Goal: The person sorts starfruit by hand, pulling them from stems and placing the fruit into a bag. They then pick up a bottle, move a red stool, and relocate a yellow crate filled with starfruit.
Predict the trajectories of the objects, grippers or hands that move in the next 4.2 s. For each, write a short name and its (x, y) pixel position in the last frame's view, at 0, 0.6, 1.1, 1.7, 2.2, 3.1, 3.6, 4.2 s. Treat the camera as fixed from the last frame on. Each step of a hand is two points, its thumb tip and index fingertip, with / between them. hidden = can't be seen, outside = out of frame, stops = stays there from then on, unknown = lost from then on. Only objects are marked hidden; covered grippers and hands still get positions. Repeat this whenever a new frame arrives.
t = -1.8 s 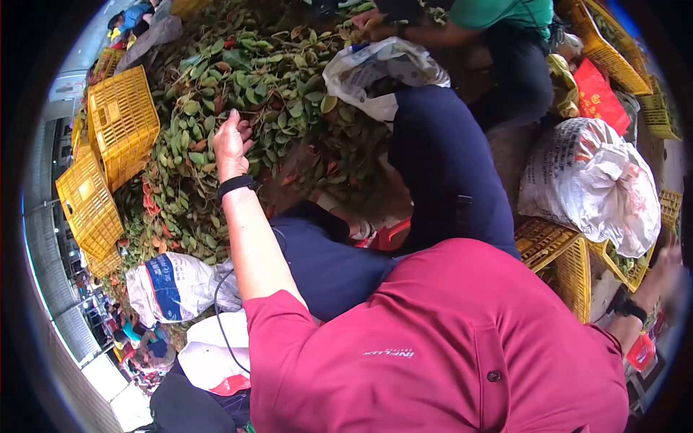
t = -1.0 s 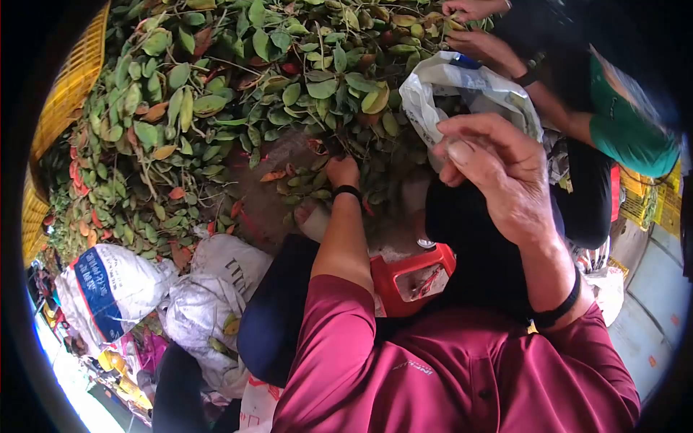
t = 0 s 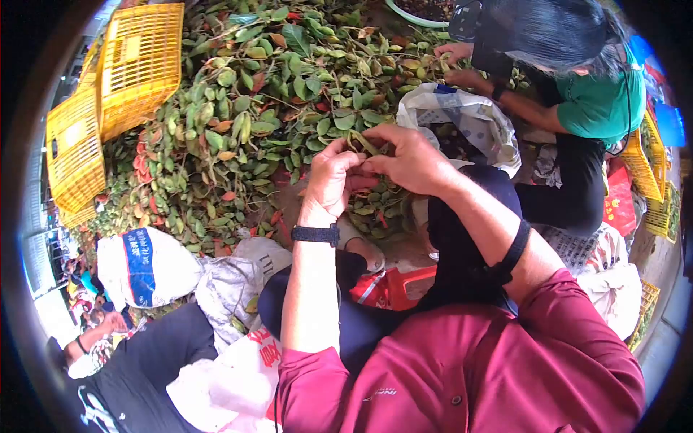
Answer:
yellow-green starfruit: (360, 144) (357, 154) (341, 145) (362, 141) (383, 137) (358, 143) (269, 179) (249, 191)
left hand: (358, 156)/(365, 142) (336, 140)/(352, 147) (327, 136)/(340, 144) (359, 136)/(355, 143) (388, 141)/(376, 138) (352, 134)/(347, 128) (237, 166)/(263, 154) (225, 178)/(247, 164)
right hand: (368, 164)/(366, 136) (371, 166)/(368, 153) (351, 150)/(351, 151) (361, 146)/(357, 146) (376, 138)/(367, 136) (395, 135)/(387, 131) (426, 136)/(430, 126) (388, 148)/(377, 137)

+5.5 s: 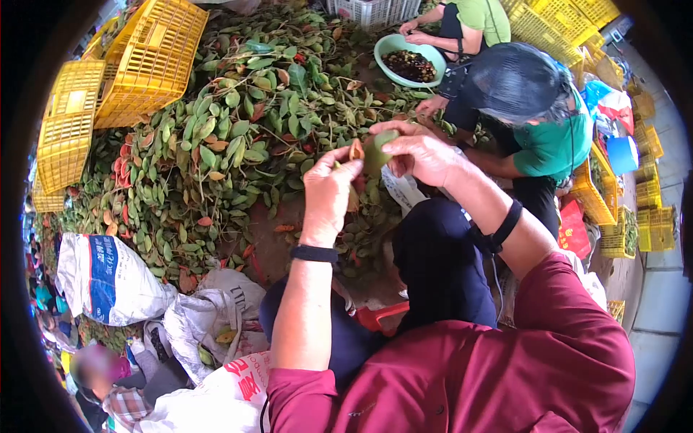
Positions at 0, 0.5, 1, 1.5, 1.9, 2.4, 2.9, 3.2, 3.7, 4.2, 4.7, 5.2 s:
yellow-green starfruit: (350, 193) (360, 194) (366, 196) (346, 175) hidden hidden hidden hidden hidden hidden hidden hidden
green starfruit: (378, 152) (397, 181) (409, 180) (402, 195) (389, 170) (551, 356) hidden hidden hidden hidden hidden hidden
orange starfruit: hidden hidden hidden hidden hidden hidden hidden hidden (333, 225) (348, 209) (346, 214) (370, 210)
left hand: (358, 161)/(358, 151) (363, 160)/(366, 158) (380, 165)/(380, 162) (334, 143)/(346, 144) (358, 155)/(399, 147) (291, 157)/(307, 162) (306, 176)/(302, 183) (301, 203)/(304, 205) (327, 249)/(336, 254) (317, 213)/(318, 219) (346, 207)/(340, 197) (377, 217)/(372, 205)
right hand: (387, 143)/(375, 135) (404, 155)/(394, 167) (403, 144)/(391, 152) (373, 169)/(367, 168) (393, 183)/(389, 167) (550, 360)/(551, 354) (532, 307)/(532, 309) (400, 153)/(393, 152) (340, 232)/(338, 223) (348, 207)/(350, 209) (343, 200)/(344, 209) (375, 201)/(370, 210)

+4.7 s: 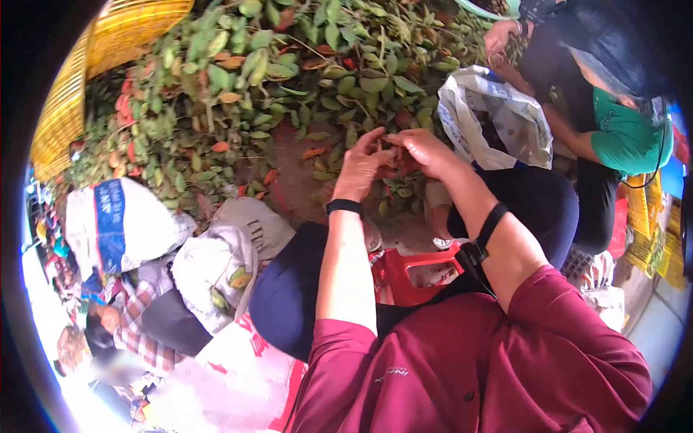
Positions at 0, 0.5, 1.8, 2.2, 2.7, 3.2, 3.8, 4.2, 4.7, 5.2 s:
orange starfruit: (394, 155) (436, 170) (477, 162) (606, 308) hidden hidden hidden hidden hidden hidden
bunch of green starfruit and stems: hidden hidden hidden hidden hidden (467, 236) (394, 171) (377, 107) (384, 129) (384, 129)
left hand: (397, 149)/(389, 132) (445, 183)/(440, 162) (437, 137)/(435, 124) (487, 134)/(491, 127) (552, 138)/(541, 135) (352, 157)/(355, 160) (380, 174)/(394, 170) (369, 99)/(375, 101) (365, 151)/(369, 155) (370, 151)/(373, 154)
right hand: (393, 136)/(392, 147) (447, 161)/(435, 168) (493, 154)/(479, 148) (609, 319)/(608, 292) (527, 360)/(527, 363) (511, 165)/(502, 159) (400, 173)/(408, 175) (394, 122)/(394, 116) (433, 123)/(427, 125) (398, 134)/(405, 108)

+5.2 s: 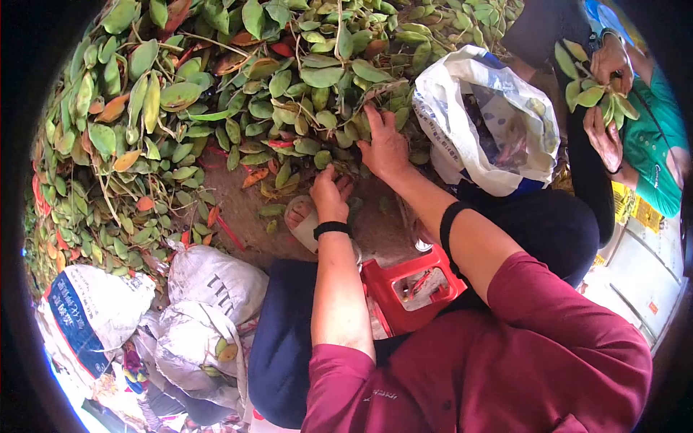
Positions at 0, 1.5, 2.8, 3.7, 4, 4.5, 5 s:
yellowish starfruit: hidden (406, 243) hidden (462, 268) (521, 297) (601, 336) (515, 345)
left hand: (328, 167)/(331, 166) (409, 251)/(388, 205) (492, 286)/(493, 276) (447, 260)/(444, 252) (426, 252)/(423, 236) (549, 167)/(536, 177) (545, 152)/(504, 130)
right hand: (365, 144)/(371, 107) (431, 278)/(421, 244) (491, 286)/(484, 276) (482, 287)/(477, 277) (469, 282)/(467, 273) (608, 333)/(608, 322) (518, 345)/(517, 347)

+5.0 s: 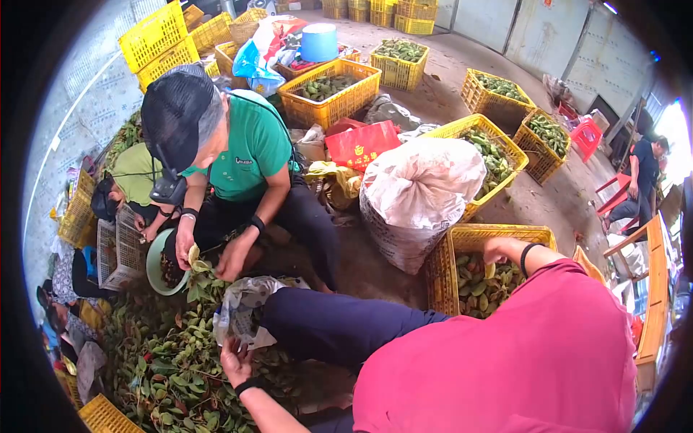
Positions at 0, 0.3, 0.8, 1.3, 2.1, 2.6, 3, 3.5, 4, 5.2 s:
red plastic stool: (361, 387) (361, 387) (361, 387) (361, 387) (361, 387) (361, 387) (361, 387) (361, 387) (403, 365) (494, 387)
left hand: (222, 339)/(232, 337) (196, 383)/(205, 385) (175, 427)/(184, 420) (180, 408)/(191, 407) outside outside outside (112, 348)/(120, 354) outside outside
right hand: (492, 264)/(496, 264) (466, 268)/(468, 269) (256, 342)/(252, 339) (223, 406)/(226, 400) (208, 407)/(219, 402) (368, 345)/(389, 355) (379, 381)/(388, 385) outside (359, 381)/(373, 371) (365, 319)/(376, 305)

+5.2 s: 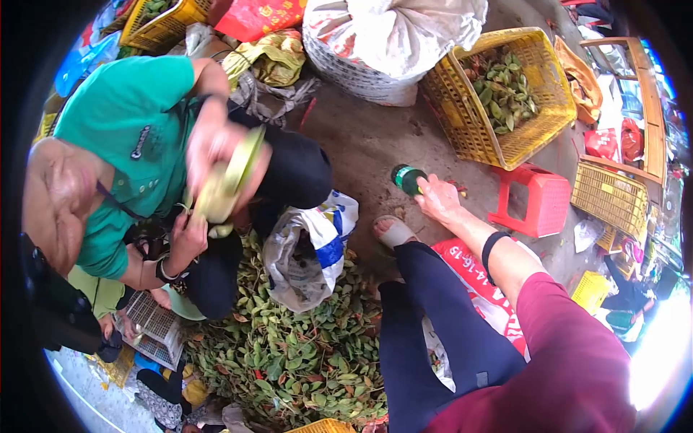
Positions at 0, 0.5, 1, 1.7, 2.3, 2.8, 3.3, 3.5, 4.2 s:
green bottle with yellow cap: (409, 180) (411, 175) (473, 185) (493, 206) stops
left hand: (371, 421)/(378, 419) (345, 368)/(350, 365) (358, 380)/(362, 380) (367, 399)/(370, 400) (367, 373)/(367, 367) (471, 336)/(455, 319) (520, 197)/(512, 197) (486, 213)/(479, 213) (499, 187)/(490, 190)
right hand: (421, 201)/(422, 178) (426, 185)/(426, 172) (492, 194)/(490, 181) (515, 216)/(515, 210) (504, 253)/(504, 246) (522, 215)/(517, 212) (495, 232)/(491, 235) (471, 226)/(471, 228) (460, 206)/(464, 203)

